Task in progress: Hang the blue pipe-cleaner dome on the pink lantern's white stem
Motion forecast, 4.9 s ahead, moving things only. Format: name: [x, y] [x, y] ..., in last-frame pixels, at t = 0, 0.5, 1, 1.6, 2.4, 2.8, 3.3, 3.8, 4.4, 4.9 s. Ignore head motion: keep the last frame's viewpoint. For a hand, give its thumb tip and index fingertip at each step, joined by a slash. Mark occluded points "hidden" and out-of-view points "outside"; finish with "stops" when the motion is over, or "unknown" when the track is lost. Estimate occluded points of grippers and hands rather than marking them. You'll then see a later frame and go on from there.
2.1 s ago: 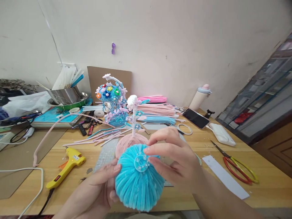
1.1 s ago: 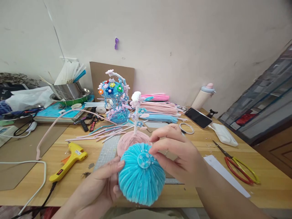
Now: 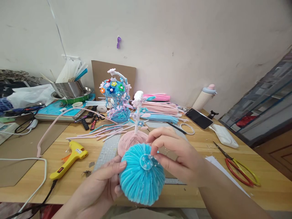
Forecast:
blue pipe-cleaner dome: [142, 175] [141, 175] [141, 176] [142, 177] [137, 162] [132, 145] [132, 127] [134, 123] stops
left hand: [129, 161]/[133, 159] [128, 161]/[132, 159] [128, 162]/[133, 159] [129, 163]/[135, 158] [121, 154]/[124, 150] [112, 134]/[113, 133] [114, 118]/[117, 117] [117, 113]/[123, 110] [118, 114]/[125, 112] [120, 115]/[126, 114]
right hand: [157, 155]/[153, 159] [156, 158]/[153, 159] [156, 161]/[152, 159] [153, 160]/[154, 162] [165, 144]/[160, 140] [159, 143]/[157, 148] [156, 127]/[156, 134] [155, 124]/[156, 130] stops

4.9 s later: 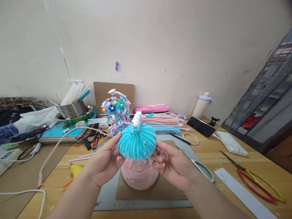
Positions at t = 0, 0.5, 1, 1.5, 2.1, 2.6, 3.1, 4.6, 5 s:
blue pipe-cleaner dome: [137, 142] [137, 147] [134, 160] [136, 159] [137, 157] [137, 157] [137, 157] [137, 157] [160, 145]
pink lantern base with white stem: [140, 173] [140, 173] [140, 173] [140, 173] [142, 182] [142, 181] [138, 176] [147, 170] [148, 169]
right hand: [157, 142]/[158, 148] [158, 143]/[158, 149] [157, 150]/[159, 154] [167, 147]/[168, 151] [171, 169]/[168, 168] [169, 173]/[164, 169] [171, 157]/[164, 155] [185, 126]/[182, 126] [173, 130]/[171, 129]

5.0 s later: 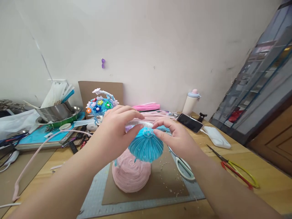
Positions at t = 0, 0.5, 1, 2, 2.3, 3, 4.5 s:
blue pipe-cleaner dome: [146, 145] [143, 152] [143, 153] [141, 148] [140, 147] [140, 147] [140, 143]
left hand: [142, 124]/[145, 121] [141, 124]/[143, 124] [136, 122]/[138, 122] [133, 121]/[136, 121] [132, 120]/[134, 119] [133, 119]/[135, 119] [131, 119]/[136, 117]
right hand: [154, 130]/[153, 129] [151, 133]/[151, 132] [150, 129]/[150, 131] [147, 120]/[146, 119] [145, 117]/[142, 120] [144, 119]/[141, 120] [144, 116]/[140, 118]

